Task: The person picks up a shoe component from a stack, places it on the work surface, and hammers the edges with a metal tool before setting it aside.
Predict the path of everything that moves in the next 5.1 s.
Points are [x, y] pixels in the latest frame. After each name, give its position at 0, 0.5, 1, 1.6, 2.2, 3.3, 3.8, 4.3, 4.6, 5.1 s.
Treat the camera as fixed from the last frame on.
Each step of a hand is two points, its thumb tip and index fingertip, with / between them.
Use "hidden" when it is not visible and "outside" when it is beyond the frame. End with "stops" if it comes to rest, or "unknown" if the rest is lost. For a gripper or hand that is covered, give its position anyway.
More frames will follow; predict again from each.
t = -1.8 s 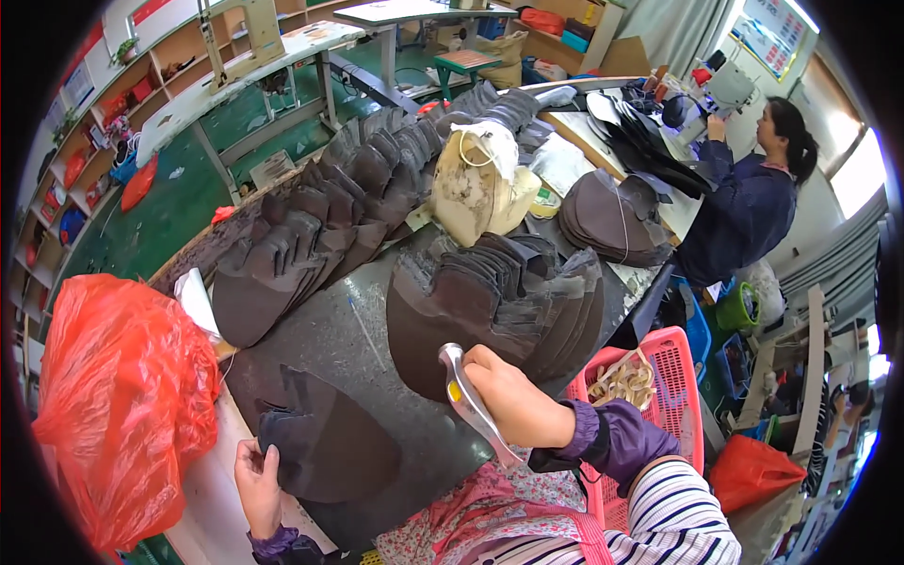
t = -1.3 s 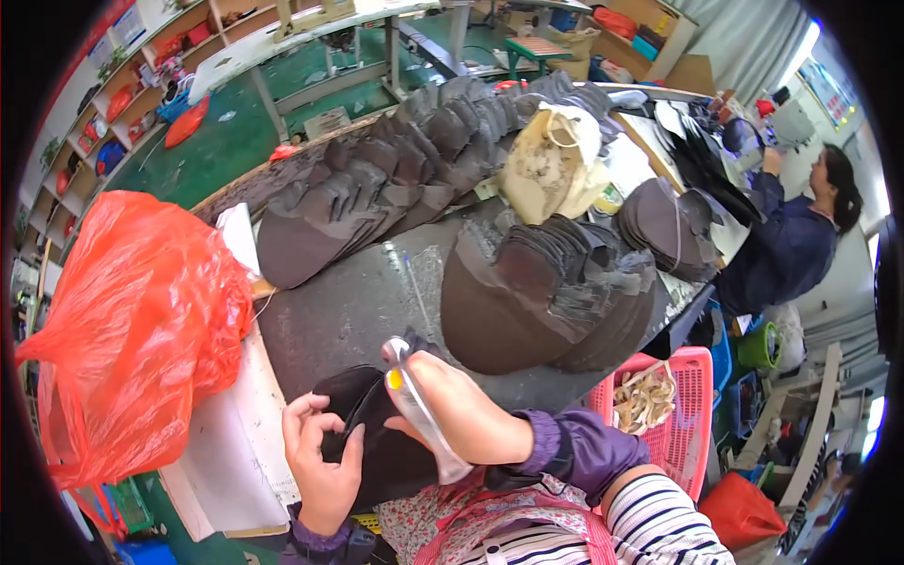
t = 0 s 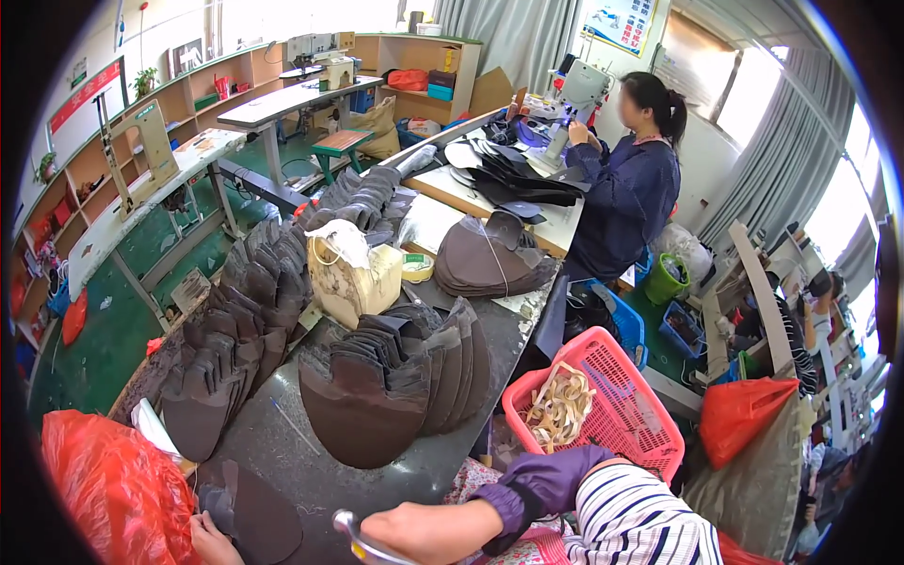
metal hammer with yellow dot: [367, 545] [395, 509] [454, 473] [441, 510] [438, 498] [436, 506] [429, 510] [424, 516] [421, 527] [416, 524]
dark brown shoe upper piece: [374, 524] [414, 552] [412, 538] [407, 538] [391, 533] [391, 539] [391, 542] [390, 549] stops
left hand: [205, 512]/[203, 518] [388, 537]/[383, 544] [391, 537]/[389, 541] [391, 516]/[387, 503] [386, 523]/[387, 510] [387, 533]/[377, 518] [393, 543]/[382, 529] [395, 551]/[382, 536] [397, 550]/[386, 540] [408, 554]/[391, 542]
right hand: [391, 562]/[378, 548] [412, 505]/[398, 499] [433, 497]/[418, 480] [439, 520]/[422, 502] [433, 513]/[411, 504] [445, 515]/[418, 501] [440, 514]/[409, 502] [434, 520]/[406, 510] [431, 527]/[406, 517] [426, 530]/[399, 519]

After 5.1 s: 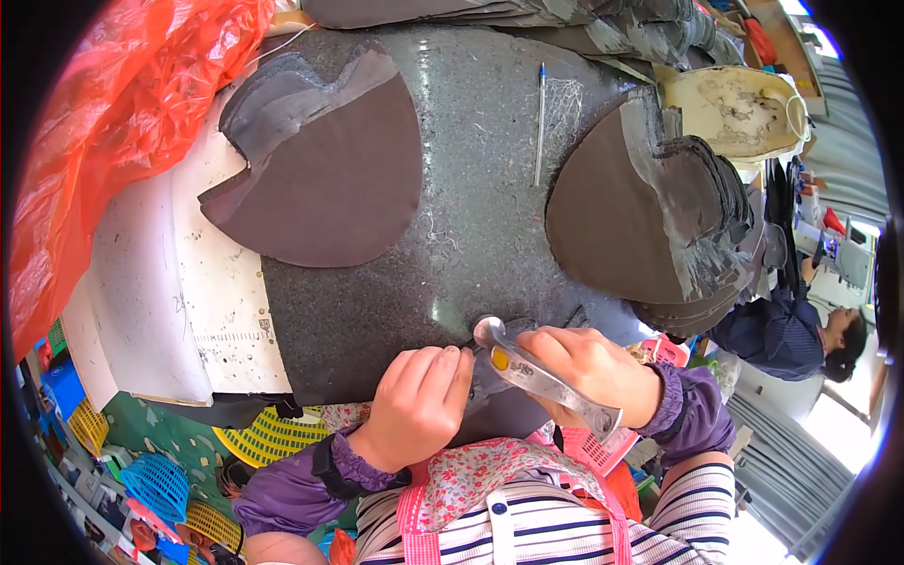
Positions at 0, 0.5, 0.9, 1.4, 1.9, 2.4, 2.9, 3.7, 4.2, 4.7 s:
metal hammer with yellow dot: [541, 380] [536, 385] [529, 387] [531, 389] [540, 365] [662, 235] [649, 303] [537, 380] [545, 402] [561, 388]
dark brown shoe upper piece: [500, 404] [498, 404] [502, 406] [509, 404] [503, 390] [621, 226] stops
dark brown shoe upper piece: [321, 162] [321, 162] [321, 162] [321, 162] [321, 162] [316, 158] [465, 332] [491, 410] [482, 415] [478, 407]
left hand: [459, 379]/[467, 357] [456, 379]/[457, 358] [459, 393]/[461, 365] [470, 409]/[471, 379] [451, 383]/[461, 351] [249, 120]/[236, 92] [400, 342]/[395, 302] [479, 353]/[490, 322] [483, 341]/[502, 328] [473, 340]/[498, 332]
right hand: [537, 394]/[532, 357] [540, 398]/[528, 363] [534, 399]/[521, 366] [531, 395]/[522, 365] [531, 345]/[541, 329] [659, 232]/[678, 232] [659, 274]/[683, 253] [530, 394]/[539, 366] [536, 410]/[540, 376] [538, 396]/[539, 371]

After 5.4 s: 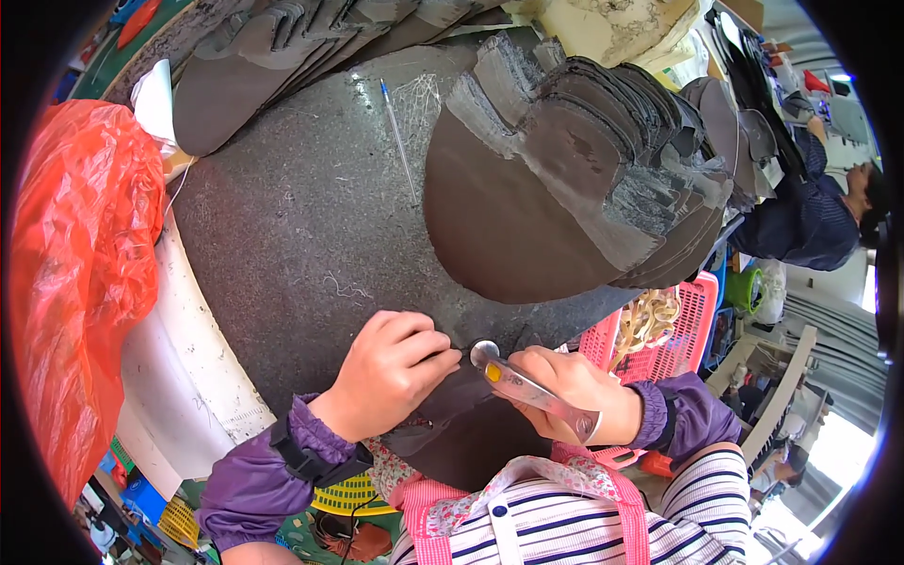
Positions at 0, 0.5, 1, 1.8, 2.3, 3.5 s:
metal hammer with yellow dot: [530, 391] [524, 391] [516, 396] [499, 408] [493, 407] [489, 415]
dark brown shoe upper piece: [463, 428] [470, 427] [478, 427] [488, 429] [491, 430] [500, 432]
left hand: [441, 376]/[455, 356] [437, 379]/[442, 357] [425, 388]/[431, 367] [427, 409]/[430, 388] [427, 411]/[423, 396] [431, 423]/[423, 408]
right hand: [509, 398]/[497, 381] [521, 401]/[502, 369] [525, 404]/[499, 368] [507, 408]/[488, 383] [502, 411]/[478, 386] [489, 410]/[468, 393]

